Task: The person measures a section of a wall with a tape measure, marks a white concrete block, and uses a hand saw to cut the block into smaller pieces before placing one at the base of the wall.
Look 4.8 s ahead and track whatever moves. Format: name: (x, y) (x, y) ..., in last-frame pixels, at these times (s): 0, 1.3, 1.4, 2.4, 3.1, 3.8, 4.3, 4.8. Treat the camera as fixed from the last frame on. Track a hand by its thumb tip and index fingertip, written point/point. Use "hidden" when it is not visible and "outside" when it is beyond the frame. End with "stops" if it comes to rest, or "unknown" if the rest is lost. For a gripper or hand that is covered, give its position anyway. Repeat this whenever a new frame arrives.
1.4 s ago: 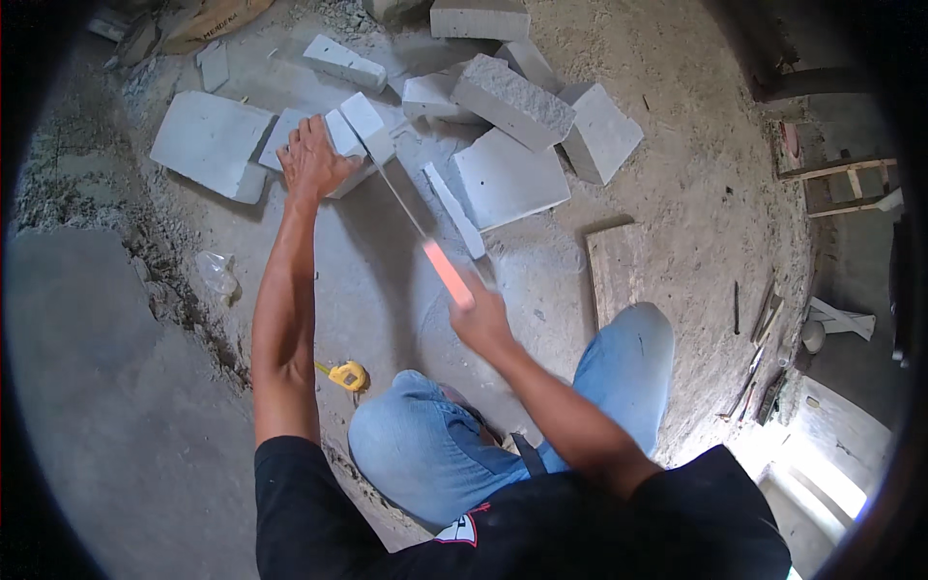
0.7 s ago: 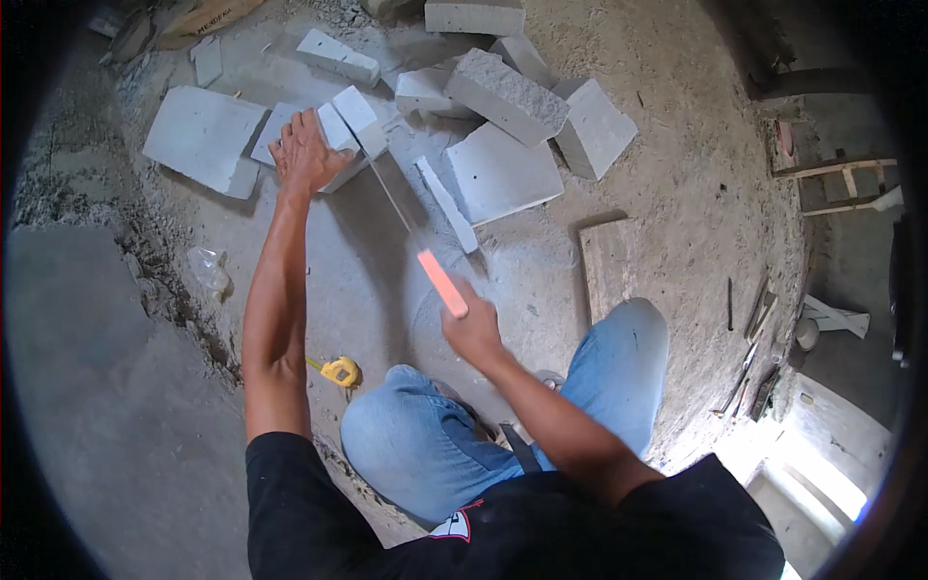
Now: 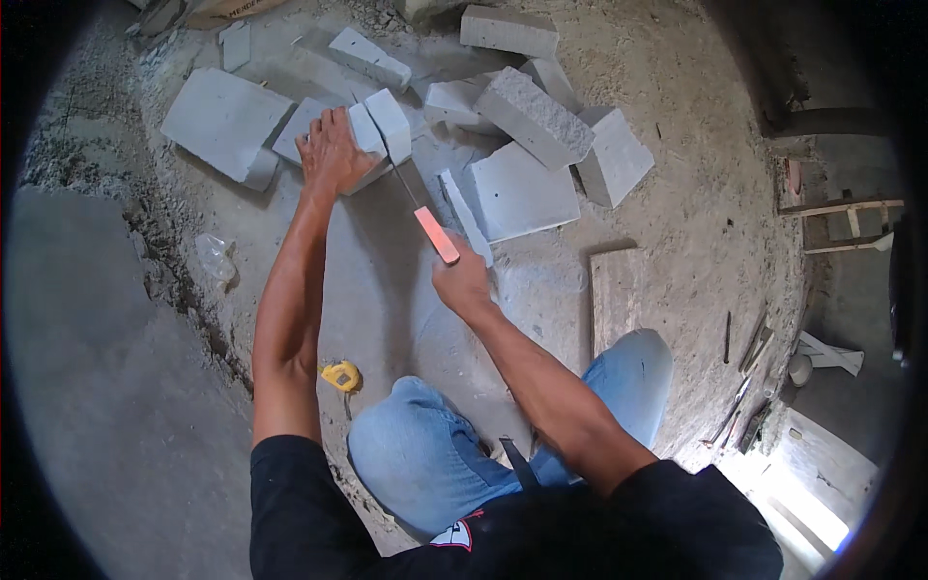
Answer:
hand saw with orange handle: (409, 194) (420, 245) (421, 250) (417, 226) (418, 205) (429, 234) (433, 248) (433, 246)
right hand: (445, 264)/(442, 234) (449, 282)/(447, 251) (449, 292)/(448, 261) (447, 291)/(448, 264) (449, 288)/(450, 263) (457, 295)/(457, 267) (458, 309)/(459, 282) (455, 308)/(456, 282)

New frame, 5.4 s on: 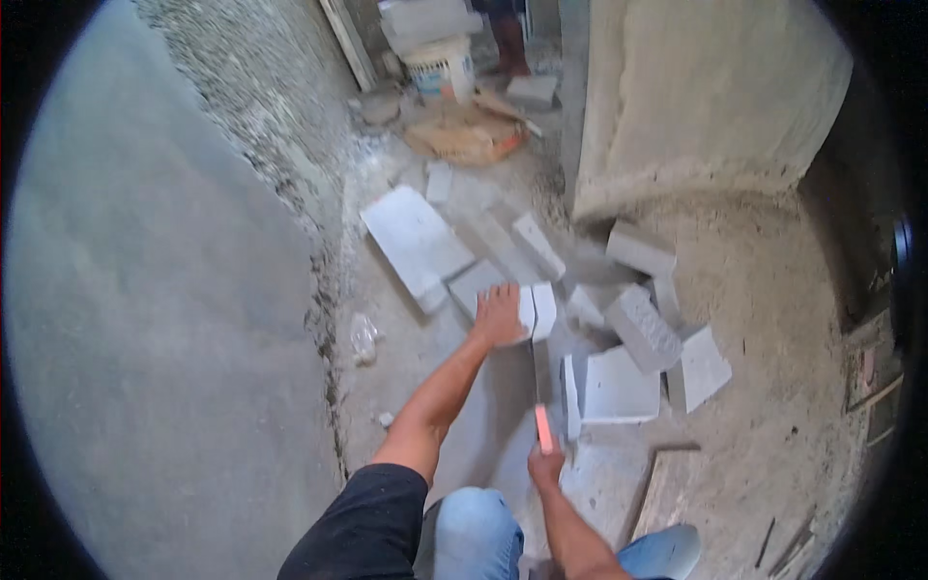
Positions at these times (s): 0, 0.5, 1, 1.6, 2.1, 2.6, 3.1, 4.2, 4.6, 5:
hand saw with orange handle: (541, 394) (533, 415) (536, 413) (532, 416) (550, 412) stops
narrow slice of white concrete block: (544, 309) (544, 309) (541, 310) (555, 299) (526, 404) (451, 430) (451, 417) hidden hidden hidden
left hand: (525, 325)/(515, 287) (526, 332)/(513, 287) (539, 323)/(522, 279) (553, 315)/(533, 271) (518, 357)/(482, 316) (456, 395)/(421, 357) (446, 383)/(420, 314) unknown
right hand: (540, 448)/(544, 434) (534, 468)/(541, 450) (540, 476)/(546, 459) (538, 484)/(546, 468) (576, 470)/(582, 460) (601, 428)/(621, 409) (597, 439)/(614, 412) unknown

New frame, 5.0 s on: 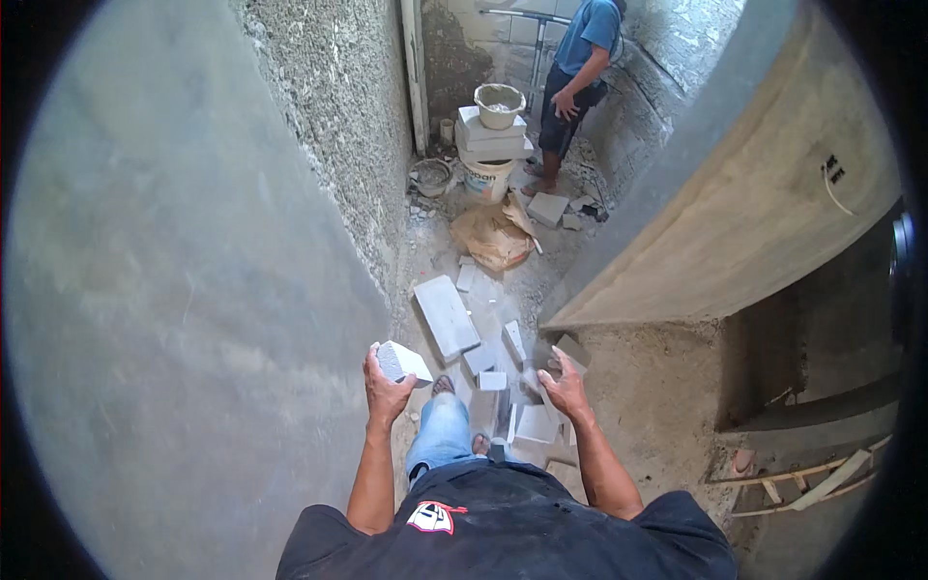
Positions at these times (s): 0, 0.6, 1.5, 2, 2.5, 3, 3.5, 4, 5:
narrow slice of white concrete block: (405, 364) (388, 248) (402, 147) (411, 118) (413, 138) stops
left hand: (412, 374)/(374, 345) (392, 256)/(367, 237) (410, 148)/(388, 139) (414, 119)/(400, 112) (416, 143)/(404, 137) stops
right hand: (540, 374)/(555, 348) (547, 383)/(558, 383) (539, 219)/(545, 223) (558, 240)/(561, 243) (532, 246)/(541, 254) (529, 241)/(535, 249) (539, 248)/(546, 258) (517, 189)/(518, 198) (524, 204)/(528, 215)

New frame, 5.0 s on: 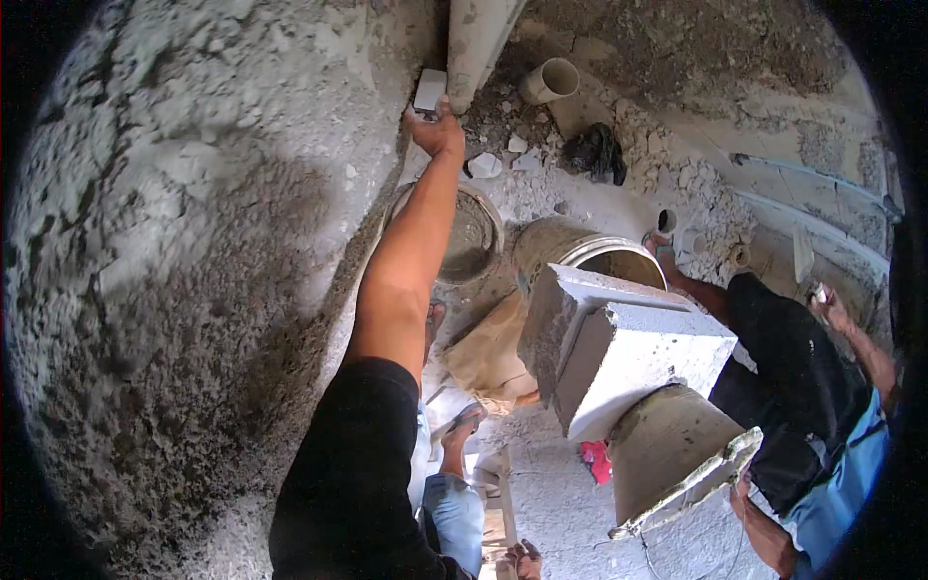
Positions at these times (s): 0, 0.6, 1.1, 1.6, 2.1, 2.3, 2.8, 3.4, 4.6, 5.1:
narrow slice of white concrete block: (429, 93) (436, 106) (430, 137) (438, 95) (437, 91) (435, 95) (430, 196) outside (531, 535) (492, 549)
left hand: (443, 101)/(406, 102) (453, 118)/(417, 111) (446, 145)/(415, 141) (454, 103)/(418, 102) (453, 106)/(420, 107) (448, 107)/(420, 104) (436, 213)/(412, 201) outside unknown
right hand: (521, 549)/(523, 539) (523, 548)/(532, 536) (527, 545)/(530, 534) (527, 546)/(531, 534) (524, 548)/(530, 533) (515, 540)/(521, 534) (520, 530)/(525, 524) outside/(560, 578) (540, 550)/(542, 538) (494, 567)/(501, 548)

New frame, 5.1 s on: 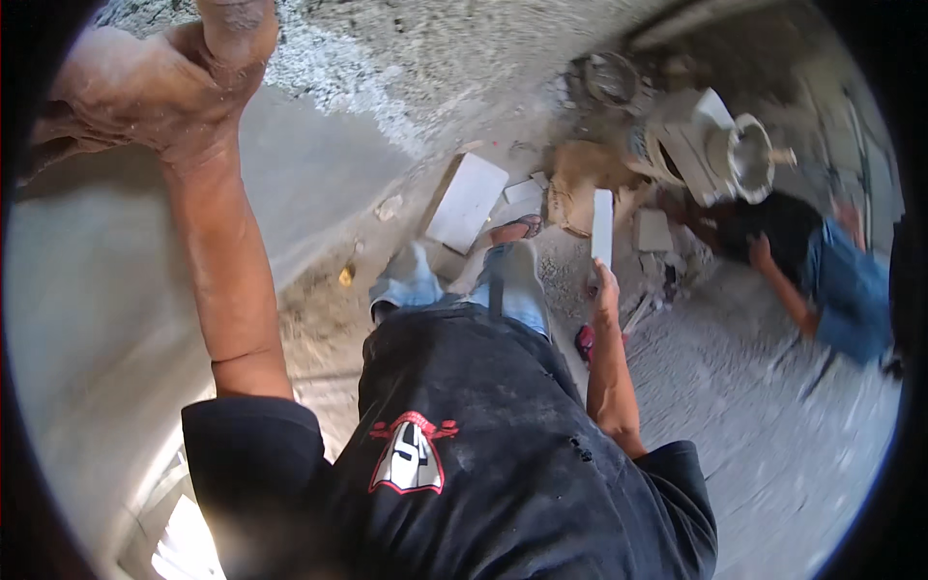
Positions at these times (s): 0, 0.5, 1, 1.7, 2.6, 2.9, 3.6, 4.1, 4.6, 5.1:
hand saw with orange handle: (411, 321) (411, 321) (411, 321) (411, 321) (411, 321) (411, 321) (405, 321) (388, 350) (374, 307) (377, 307)
narrow slice of white concrete block: (602, 232) (514, 377) (469, 420) (398, 453) (332, 372) (352, 331) (387, 281) stops
right hand: (596, 261)/(592, 260) (481, 418)/(505, 395) (447, 443)/(448, 428) (376, 474)/(389, 457) (334, 416)/(348, 412) (356, 384)/(366, 385) (390, 343)/(392, 345) (376, 371)/(379, 374) (367, 329)/(374, 326) (368, 325)/(375, 323)

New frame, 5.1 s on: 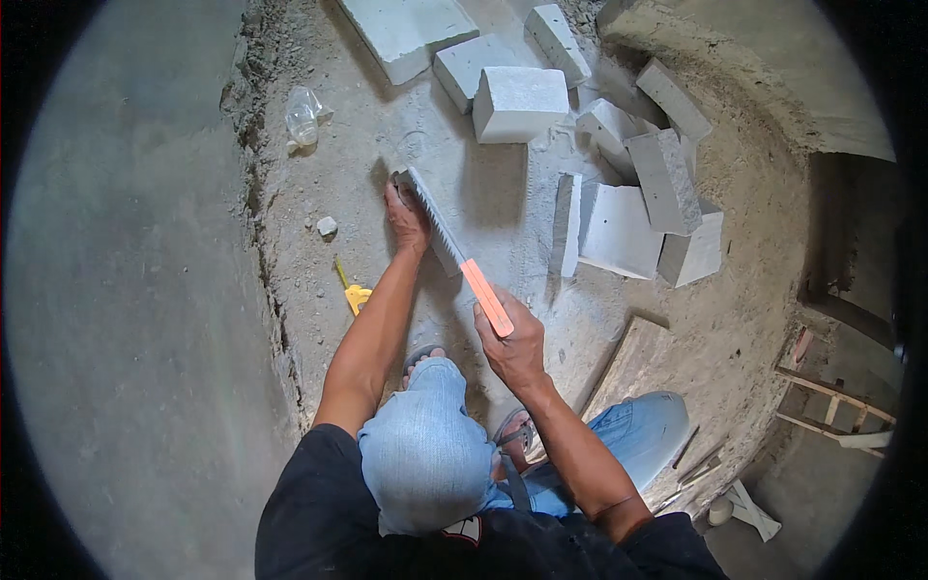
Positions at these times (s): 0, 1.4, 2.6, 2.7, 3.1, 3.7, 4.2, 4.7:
right hand: (478, 309)/(486, 285) (478, 300)/(482, 277) (482, 310)/(485, 290) (484, 321)/(487, 300) (484, 310)/(486, 289) (494, 315)/(495, 295) (492, 312)/(493, 290) (501, 324)/(500, 301)

